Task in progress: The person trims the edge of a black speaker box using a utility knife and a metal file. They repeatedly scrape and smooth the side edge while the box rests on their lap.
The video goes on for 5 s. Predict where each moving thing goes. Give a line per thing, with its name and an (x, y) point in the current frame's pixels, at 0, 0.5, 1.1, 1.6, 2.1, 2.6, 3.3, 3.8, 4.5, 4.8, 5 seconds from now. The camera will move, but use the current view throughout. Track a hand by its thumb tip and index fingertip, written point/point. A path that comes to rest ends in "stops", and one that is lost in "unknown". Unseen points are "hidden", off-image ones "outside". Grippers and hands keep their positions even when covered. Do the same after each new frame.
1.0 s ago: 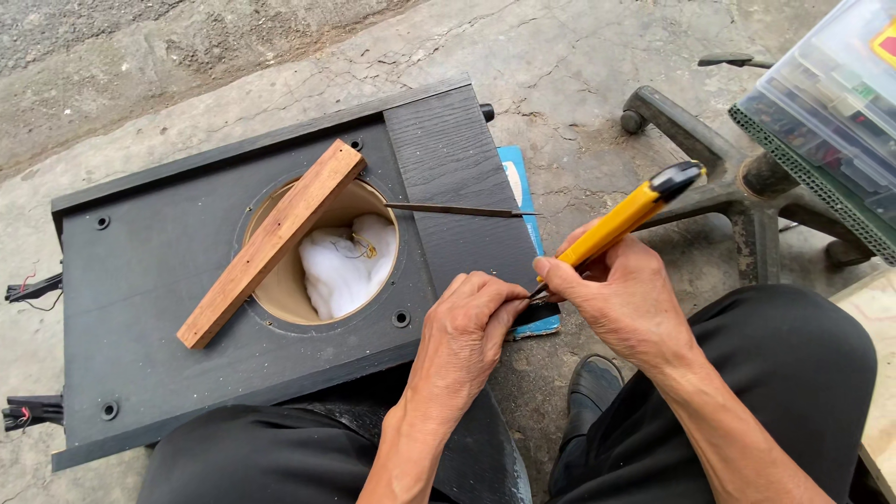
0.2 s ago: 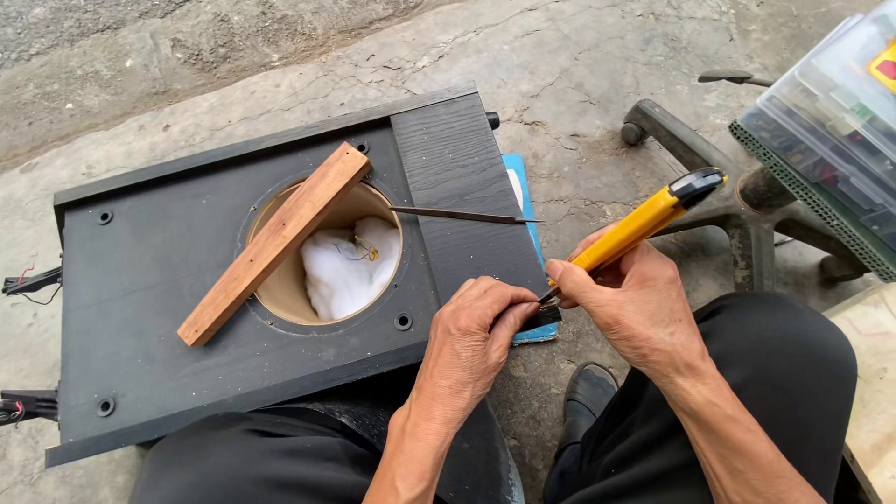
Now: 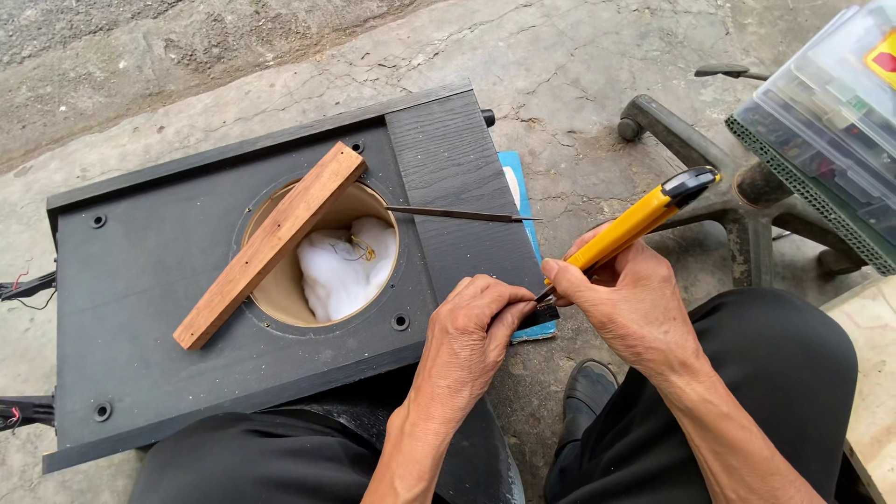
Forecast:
yellow utility knife: (629, 228) (625, 232) (646, 252) (638, 262) (638, 267) (641, 270) (693, 270) (651, 272) (640, 279) (663, 287) (663, 284)
left hand: (529, 306)/(534, 302) (531, 306)/(534, 301) (519, 297)/(528, 294) (485, 283)/(492, 272) stops
right hand: (548, 266)/(568, 261) (548, 274)/(566, 268) (563, 264)/(582, 264) (587, 267)/(593, 270) (591, 271)/(592, 274) (582, 278)/(587, 281) (617, 271)/(631, 270) (586, 276)/(593, 279) (582, 284)/(592, 281) (619, 282)/(620, 280) (596, 284)/(601, 283)

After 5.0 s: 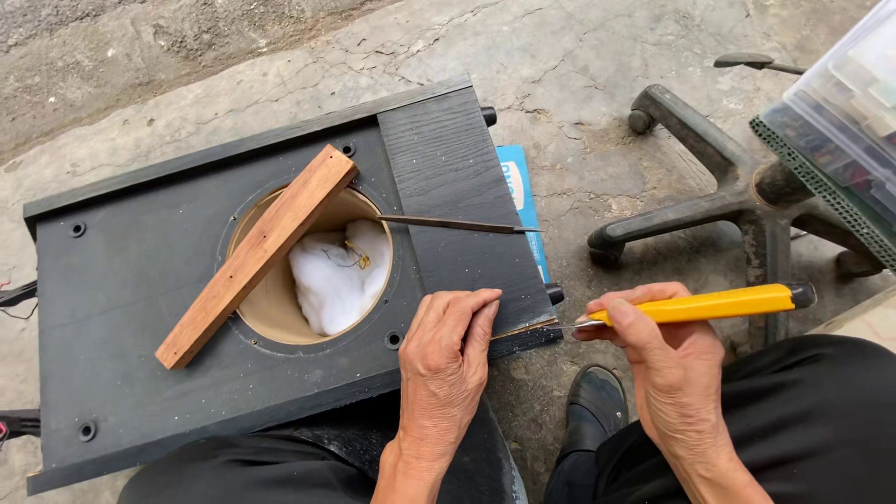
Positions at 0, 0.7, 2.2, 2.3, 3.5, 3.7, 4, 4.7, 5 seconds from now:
yellow utility knife: (689, 308) (643, 298) (657, 285) (669, 287) (650, 294) (641, 292) (645, 291) (666, 290) (736, 285)
right hand: (614, 306)/(619, 303) (549, 314)/(564, 308) (566, 300)/(594, 294) (582, 298)/(607, 296) (605, 292)/(605, 294) (601, 292)/(600, 292) (608, 286)/(610, 288) (590, 298)/(602, 291) (626, 288)/(649, 285)

